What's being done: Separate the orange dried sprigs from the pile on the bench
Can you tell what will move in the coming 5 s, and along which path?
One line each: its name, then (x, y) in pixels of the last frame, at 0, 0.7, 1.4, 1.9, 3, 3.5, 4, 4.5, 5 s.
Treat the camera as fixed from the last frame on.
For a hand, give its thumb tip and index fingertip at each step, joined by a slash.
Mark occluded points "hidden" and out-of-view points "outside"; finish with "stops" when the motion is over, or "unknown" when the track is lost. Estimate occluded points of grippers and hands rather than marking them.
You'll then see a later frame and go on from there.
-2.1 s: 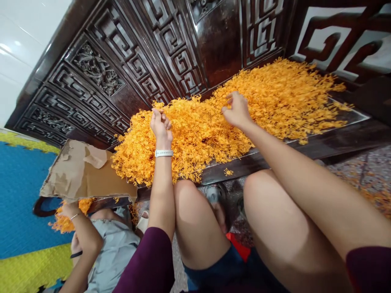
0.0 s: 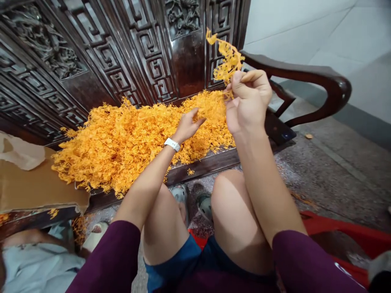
orange dried sprig: (227, 65) (236, 65) (175, 102) (165, 101) (171, 101) (187, 100) (176, 102) (189, 109) (183, 113)
left hand: (208, 117)/(203, 112) (178, 130)/(175, 113) (181, 113)/(181, 110) (165, 100)/(174, 106) (168, 97)/(178, 103) (186, 108)/(180, 119) (178, 102)/(182, 113) (190, 105)/(185, 117) (175, 96)/(176, 110)
right hand: (234, 67)/(228, 75) (242, 71)/(239, 75) (197, 94)/(195, 105) (178, 115)/(189, 122) unknown

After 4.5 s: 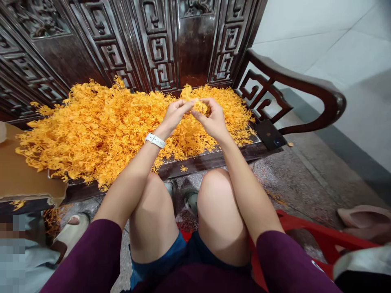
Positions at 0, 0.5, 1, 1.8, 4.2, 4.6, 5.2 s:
orange dried sprig: (194, 101) (185, 105) (176, 102) (195, 111) (187, 109) (184, 108) (179, 109)
left hand: (195, 97)/(188, 109) (180, 84)/(178, 100) (169, 87)/(169, 103) (194, 103)/(186, 116) (183, 89)/(178, 108) (180, 90)/(176, 107) (173, 92)/(173, 105)
right hand: (190, 109)/(197, 104) (212, 90)/(206, 96) (242, 80)/(236, 67) (201, 101)/(200, 111) unknown

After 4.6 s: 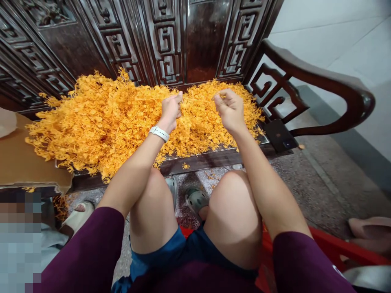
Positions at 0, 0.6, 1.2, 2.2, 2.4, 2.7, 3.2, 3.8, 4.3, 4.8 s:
orange dried sprig: (189, 104) (184, 105) (185, 105) (180, 106) (188, 109) (197, 110) (187, 83) (197, 99) (188, 94) (183, 91)
small orange floret: hidden hidden hidden (190, 186) (249, 41) hidden hidden hidden hidden hidden
left hand: (186, 84)/(181, 102) (179, 86)/(178, 100) (179, 83)/(184, 95) (177, 91)/(179, 96) (190, 98)/(191, 97) (197, 105)/(196, 113) (188, 79)/(196, 85) (199, 107)/(201, 101) (197, 97)/(196, 98) (189, 95)/(186, 102)

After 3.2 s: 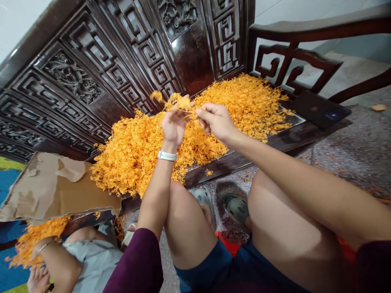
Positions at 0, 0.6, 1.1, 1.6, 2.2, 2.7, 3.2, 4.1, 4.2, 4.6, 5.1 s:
orange dried sprig: (179, 104) (193, 112) (184, 112) (181, 110) (199, 130) (198, 131) (197, 131) (186, 122) (180, 119) (191, 125) (194, 122)
small orange floret: hidden hidden hidden hidden hidden hidden hidden (211, 175) (200, 204) (200, 87) hidden
left hand: (179, 101)/(188, 102) (198, 117)/(198, 112) (194, 110)/(193, 111) (187, 110)/(187, 117) (201, 117)/(203, 128) (197, 110)/(196, 121) (194, 112)/(194, 119) (186, 118)/(184, 116) (182, 116)/(180, 117) (191, 116)/(192, 119) (195, 109)/(194, 117)
right hand: (195, 108)/(202, 119) (203, 99)/(207, 108) (193, 111)/(199, 120) (186, 109)/(183, 119) (191, 108)/(198, 116) (193, 117)/(197, 112) (193, 123)/(200, 118) (199, 177)/(204, 174) (205, 203)/(207, 193) (206, 104)/(209, 108) (190, 120)/(198, 119)

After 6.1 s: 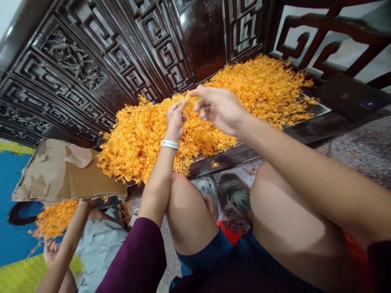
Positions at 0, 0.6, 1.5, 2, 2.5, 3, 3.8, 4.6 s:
orange dried sprig: (186, 112) (200, 110) (194, 111) (190, 112) (191, 111) (196, 108) (199, 106) (196, 116)
left hand: (185, 95)/(184, 106) (203, 98)/(198, 109) unknown
right hand: (192, 95)/(190, 102) (202, 95)/(210, 101) (180, 185)/(186, 185) (213, 85)/(216, 98) (195, 114)/(194, 118) (198, 107)/(204, 102) (202, 100)/(209, 100) (199, 105)/(209, 109)

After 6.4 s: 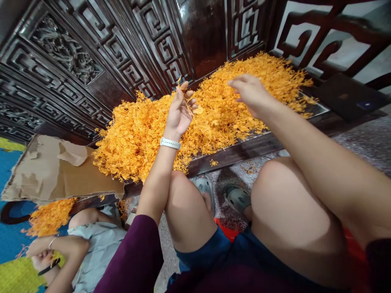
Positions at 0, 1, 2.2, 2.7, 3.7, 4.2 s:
orange dried sprig: (188, 102) (201, 86) (159, 97) (175, 92) (239, 92) hidden
left hand: (177, 86)/(191, 83) (200, 94)/(200, 87) (164, 92)/(163, 84) (173, 88)/(177, 79) (204, 100)/(206, 90) (202, 96)/(204, 94)

